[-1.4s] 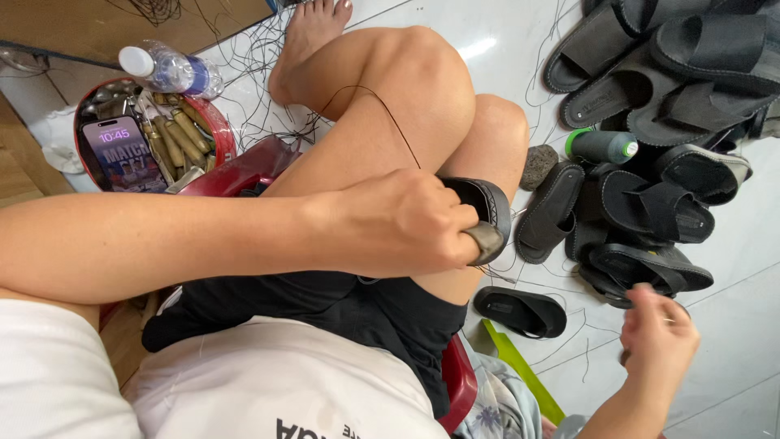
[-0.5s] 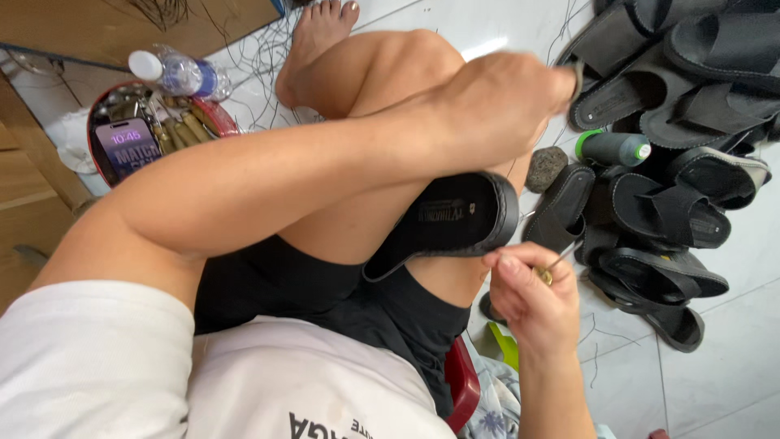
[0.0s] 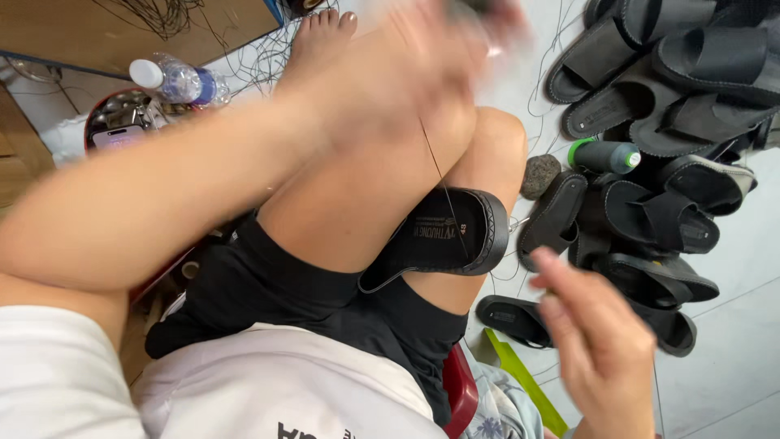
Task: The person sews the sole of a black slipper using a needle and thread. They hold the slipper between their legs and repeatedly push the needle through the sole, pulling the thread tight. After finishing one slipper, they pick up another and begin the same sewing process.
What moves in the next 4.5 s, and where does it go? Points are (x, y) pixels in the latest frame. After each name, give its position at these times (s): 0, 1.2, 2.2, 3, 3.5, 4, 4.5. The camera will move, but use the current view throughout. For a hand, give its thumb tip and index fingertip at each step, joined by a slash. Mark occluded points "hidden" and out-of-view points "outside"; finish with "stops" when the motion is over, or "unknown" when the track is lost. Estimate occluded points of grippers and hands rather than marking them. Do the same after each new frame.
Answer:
black slipper: (439, 237) (431, 242) (498, 246) (469, 224) (487, 230) (445, 249) (445, 249)
sewing awl with brass-capped handle: (551, 299) (506, 286) (577, 336) (551, 311) (583, 309) (535, 305) (630, 281)
black sewing thread: (441, 183) (388, 98) (383, 152) (396, 160) (391, 147) (488, 284) (470, 193)
left hand: (348, 76)/(387, 121) (486, 244)/(474, 201) (475, 255)/(481, 246) (456, 285)/(441, 290) (456, 247)/(453, 238) (551, 199)/(562, 219) (554, 114)/(506, 88)
right hand: (546, 299)/(547, 253) (498, 286)/(498, 284) (579, 336)/(554, 337) (487, 284)/(510, 260) (533, 299)/(537, 312) (489, 319)/(492, 290) (566, 280)/(565, 273)

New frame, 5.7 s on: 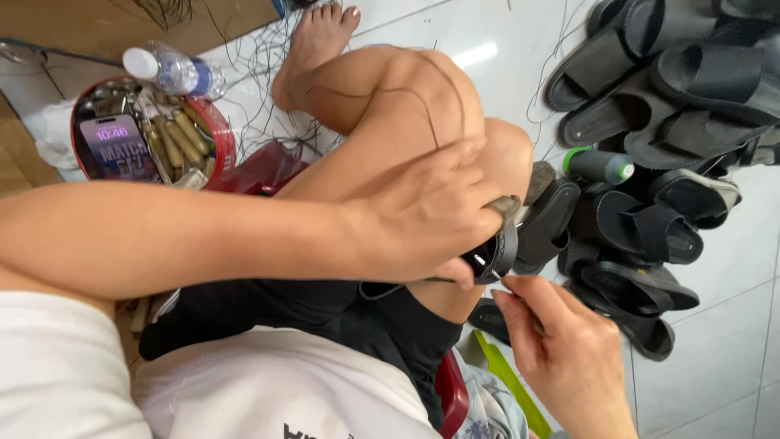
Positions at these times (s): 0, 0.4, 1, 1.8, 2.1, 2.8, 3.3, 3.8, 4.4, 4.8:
black slipper: (485, 256) (484, 254) (479, 253) (479, 253) (479, 253) (421, 317) (439, 306) (439, 306) (420, 304) (457, 313)
sewing awl with brass-capped handle: (507, 287) (521, 304) (572, 354) (645, 313) (563, 284) (493, 350) (519, 380) (455, 339) (460, 350) (457, 346)
black sewing thread: (420, 104) (351, 179) (380, 128) (401, 139) (532, 194) (419, 365) (481, 365) (378, 254) (353, 170) (363, 192)
left hand: (466, 283)/(476, 221) (480, 277)/(473, 275) (445, 214)/(446, 225) (435, 271)/(412, 273) (590, 145)/(589, 152) (323, 403)/(362, 345) (406, 344)/(422, 285) (426, 197)/(399, 196) (455, 316)/(449, 273) (436, 340)/(427, 303)
right hand: (505, 297)/(508, 289) (500, 302)/(519, 268) (555, 359)/(546, 315) (586, 297)/(611, 267) (520, 289)/(514, 291) (466, 330)/(497, 303) (472, 362)/(475, 366) (465, 366)/(464, 336) (459, 356)/(457, 339) (456, 355)/(457, 342)

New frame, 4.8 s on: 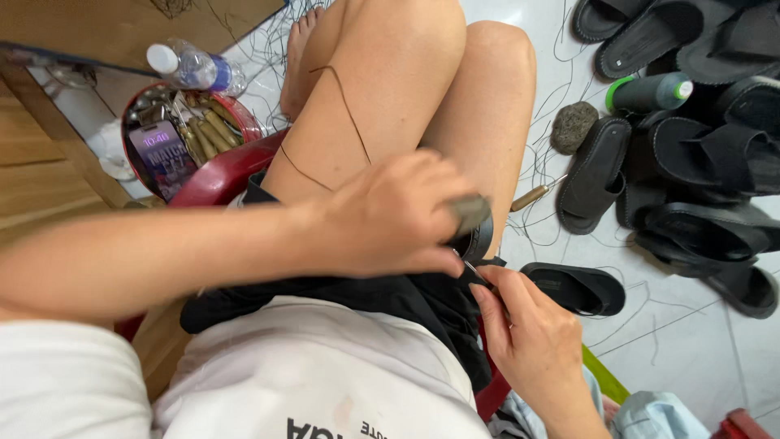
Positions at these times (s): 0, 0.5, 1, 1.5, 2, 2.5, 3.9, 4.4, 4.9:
black slipper: (473, 237) (448, 206) (452, 211) (448, 211) (457, 211) (421, 220) stops
sewing awl with brass-capped handle: (483, 279) (481, 283) (475, 274) (478, 273) (493, 278) (543, 317) (571, 291) (513, 298) (577, 283)
black sewing thread: (353, 122) (340, 171) (333, 167) (333, 164) (331, 168) (298, 150) (356, 186) (494, 234) (429, 176)
left hand: (455, 270)/(437, 229) (445, 268)/(450, 252) (438, 249)/(445, 232) (438, 245)/(447, 220) (451, 259)/(452, 236) (426, 208)/(423, 200) (385, 279)/(383, 271) (533, 184)/(505, 192) unknown
right hand: (482, 289)/(483, 275) (479, 289)/(487, 256) (494, 297)/(482, 267) (481, 278)/(483, 258) (525, 303)/(500, 260) (501, 325)/(503, 281) (526, 291)/(535, 259) (475, 296)/(476, 293) (521, 282)/(517, 279)

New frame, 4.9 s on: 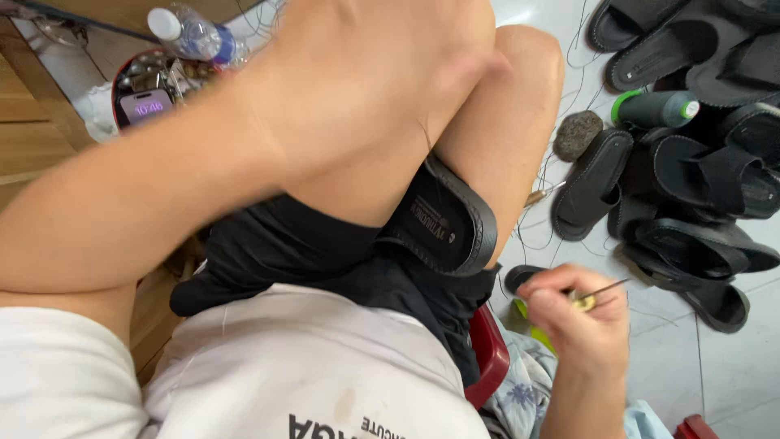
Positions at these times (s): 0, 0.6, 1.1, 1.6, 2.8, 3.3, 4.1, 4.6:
black slipper: (441, 219) (441, 219) (468, 245) (451, 213) (458, 216) (444, 227) (444, 227) (474, 248)
sewing awl with brass-capped handle: (585, 300) (484, 281) (492, 277) (495, 290) (654, 299) (537, 283) (488, 275) (487, 269)
black sewing thread: (450, 180) (371, 90) (393, 95) (350, 118) (346, 148) (507, 204) (392, 164) (378, 129)
right hand: (529, 294)/(525, 290) (510, 310)/(492, 271) (491, 288)/(489, 279) (484, 293)/(497, 260) (608, 301)/(621, 310) (498, 289)/(491, 288) (515, 304)/(497, 265) (506, 290)/(494, 263)

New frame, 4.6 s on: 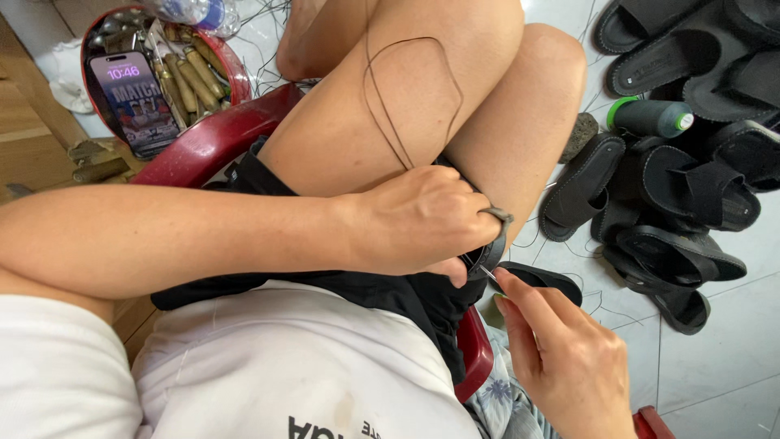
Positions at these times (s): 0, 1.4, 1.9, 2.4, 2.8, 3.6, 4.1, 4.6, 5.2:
black slipper: (480, 254) (467, 223) (467, 223) (467, 223) (467, 223) (471, 223) (492, 242) (498, 228) hidden
sewing awl with brass-capped handle: (494, 278) (498, 282) (495, 280) (514, 296) (513, 296) (505, 278) (543, 311) (526, 298) (595, 308)
black sewing thread: (388, 122) (383, 99) (381, 88) (376, 92) (374, 89) (379, 88) (373, 96) (383, 101) (362, 167)
left hand: (456, 285)/(456, 236) (440, 227)/(432, 213) (423, 289)/(395, 269) (453, 264)/(424, 279) (449, 291)/(428, 287) (448, 250)/(435, 252) (474, 226)/(443, 241) (486, 257)/(456, 251) (490, 247)/(475, 264)
right hand: (511, 300)/(501, 272) (514, 306)/(506, 264) (495, 291)/(500, 259) (500, 298)/(508, 258) (500, 298)/(507, 259) (517, 308)/(508, 269) (491, 311)/(498, 280) (484, 267)/(495, 254) (550, 281)/(556, 274)

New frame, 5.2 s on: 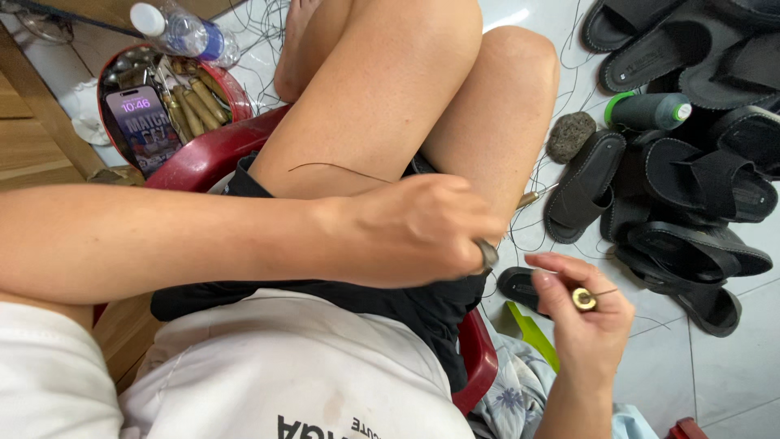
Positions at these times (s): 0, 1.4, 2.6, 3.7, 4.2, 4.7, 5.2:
black slipper: hidden (426, 223) (434, 257) (447, 225) (429, 234) (439, 228) (432, 235)
sewing awl with brass-capped handle: (585, 298) (475, 267) (500, 284) (499, 277) (549, 312) (675, 266) (535, 256)
black sewing thread: (341, 168) (397, 133) (395, 106) (322, 140) (289, 122) (340, 143) (494, 203)
left hand: (465, 237)/(451, 254) (360, 16)/(377, 20) (468, 229)/(452, 228) (436, 251)/(424, 243) (422, 189)/(420, 202) (424, 236)/(398, 221) (564, 132)/(548, 140)
right hand: (539, 272)/(544, 265) (509, 302)/(485, 259) (498, 293)/(487, 281) (524, 309)/(501, 259) (501, 330)/(499, 276) (606, 257)/(602, 276) (495, 259)/(492, 266)

